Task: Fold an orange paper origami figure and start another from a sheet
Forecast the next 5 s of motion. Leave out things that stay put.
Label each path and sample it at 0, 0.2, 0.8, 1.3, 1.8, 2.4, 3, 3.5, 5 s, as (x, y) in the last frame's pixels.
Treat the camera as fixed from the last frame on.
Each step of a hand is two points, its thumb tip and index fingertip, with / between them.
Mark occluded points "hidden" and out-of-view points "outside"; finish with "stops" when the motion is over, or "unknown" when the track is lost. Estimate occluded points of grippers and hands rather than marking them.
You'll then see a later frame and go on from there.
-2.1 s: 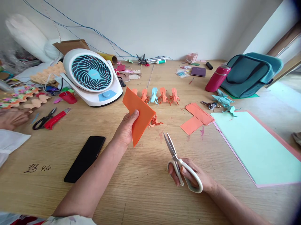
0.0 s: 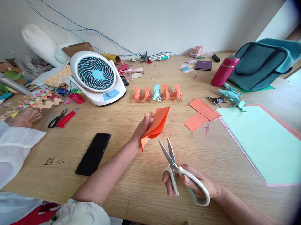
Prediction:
folded orange paper sheet: (156, 126) (156, 126) (158, 123) (142, 129) (141, 136) (143, 134) (145, 131) (145, 128) (143, 125)
white-handled scissors: (179, 173) (179, 174) (182, 164) (178, 172) (174, 182) (177, 178) (178, 176) (178, 173) (179, 171)
left hand: (147, 110)/(162, 116) (148, 112)/(159, 114) (156, 118)/(155, 109) (147, 131)/(149, 126) (143, 146)/(144, 144) (144, 146)/(152, 137) (148, 141)/(154, 132) (149, 141)/(154, 129) (149, 134)/(151, 123)
right hand: (183, 179)/(164, 188) (184, 181)/(165, 193) (185, 166)/(165, 173) (184, 180)/(164, 186) (179, 196)/(161, 195) (182, 190)/(163, 195) (184, 185)/(165, 191) (182, 183)/(166, 189) (180, 176)/(172, 187)

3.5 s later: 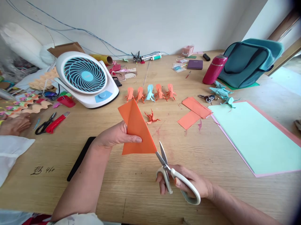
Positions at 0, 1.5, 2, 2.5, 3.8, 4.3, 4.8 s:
folded orange paper sheet: (138, 130) (136, 127) (143, 131) (148, 135) (155, 142) (157, 144) (157, 144)
white-handled scissors: (172, 173) (174, 171) (175, 167) (175, 166) (179, 167) stops
left hand: (142, 143)/(147, 131) (142, 136)/(144, 124) (149, 141)/(154, 131) (153, 145)/(155, 132) (161, 152)/(163, 142) (163, 155)/(164, 143) (163, 155)/(165, 145)
right hand: (176, 184)/(161, 190) (174, 176)/(168, 187) (176, 174)/(169, 186) (176, 172)/(168, 183) (178, 167)/(167, 179) (178, 167)/(171, 179) (177, 166)/(169, 177)

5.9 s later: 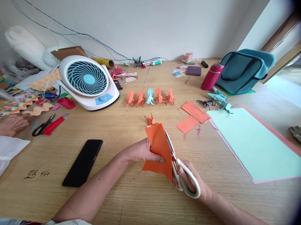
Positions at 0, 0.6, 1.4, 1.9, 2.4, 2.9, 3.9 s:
white-handled scissors: (179, 167) (179, 166) (180, 165) (180, 165) (180, 164) (180, 163) (182, 147)
left hand: (167, 165)/(170, 155) (167, 166)/(170, 156) (168, 166)/(170, 159) (168, 166)/(171, 159) (169, 166)/(171, 159) (168, 165)/(170, 159) (167, 153)/(166, 147)
right hand: (178, 169)/(174, 183) (177, 166)/(176, 184) (178, 166)/(172, 178) (178, 165)/(170, 177) (178, 164)/(171, 178) (178, 162)/(172, 176) (173, 152)/(175, 149)

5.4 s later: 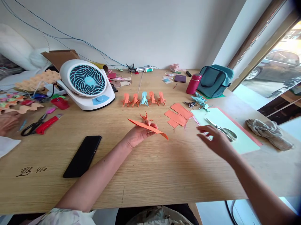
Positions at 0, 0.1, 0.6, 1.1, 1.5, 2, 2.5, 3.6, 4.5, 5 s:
folded orange paper sheet: (148, 128) (150, 131) (153, 146) (156, 148) (156, 149) (156, 149) (157, 149) (151, 150) (155, 152) (155, 156)
left hand: (150, 126)/(149, 126) (151, 128)/(149, 129) (138, 132)/(139, 130) (153, 169)/(159, 149) (154, 165)/(160, 151) (155, 165)/(159, 154) (152, 153)/(154, 154) (160, 167)/(158, 156) (158, 154)/(155, 158) (160, 148)/(155, 152)
right hand: (198, 134)/(197, 130) (179, 141)/(176, 131) (170, 145)/(162, 142) (170, 146)/(161, 142) (170, 146)/(161, 142) (170, 147)/(161, 142) (167, 155)/(160, 143) (167, 155)/(165, 156) (171, 153)/(171, 157) (170, 150)/(169, 154)

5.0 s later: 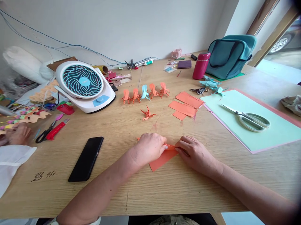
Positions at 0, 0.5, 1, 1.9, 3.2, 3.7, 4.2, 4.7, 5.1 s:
folded orange paper sheet: (160, 155) (161, 155) (160, 156) (173, 145) (164, 145) (158, 139) stops
left hand: (165, 146)/(160, 150) (164, 144)/(163, 147) (163, 151)/(162, 148) (173, 142)/(171, 144) (171, 144)/(179, 143) (169, 141)/(183, 141) stops
right hand: (177, 147)/(177, 151) (177, 146)/(175, 149) (178, 146)/(175, 148) (183, 136)/(184, 127) (177, 143)/(178, 138) (177, 141)/(175, 143) stops

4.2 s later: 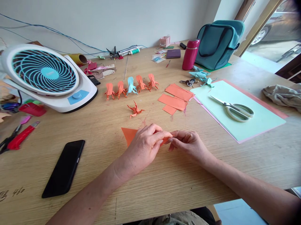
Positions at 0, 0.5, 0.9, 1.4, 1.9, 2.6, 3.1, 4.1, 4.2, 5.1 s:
folded orange paper sheet: (145, 139) (145, 140) (145, 140) (136, 139) (135, 140) (134, 139) (133, 140) (130, 138) (130, 138) (130, 134)
left hand: (160, 139)/(173, 139) (162, 139)/(171, 139) (161, 140)/(172, 139) (167, 140)/(170, 142) (166, 139)/(171, 141) (167, 139)/(171, 141) (165, 139)/(170, 141) (164, 139)/(169, 142) (164, 140)/(170, 142) (163, 141)/(163, 144)

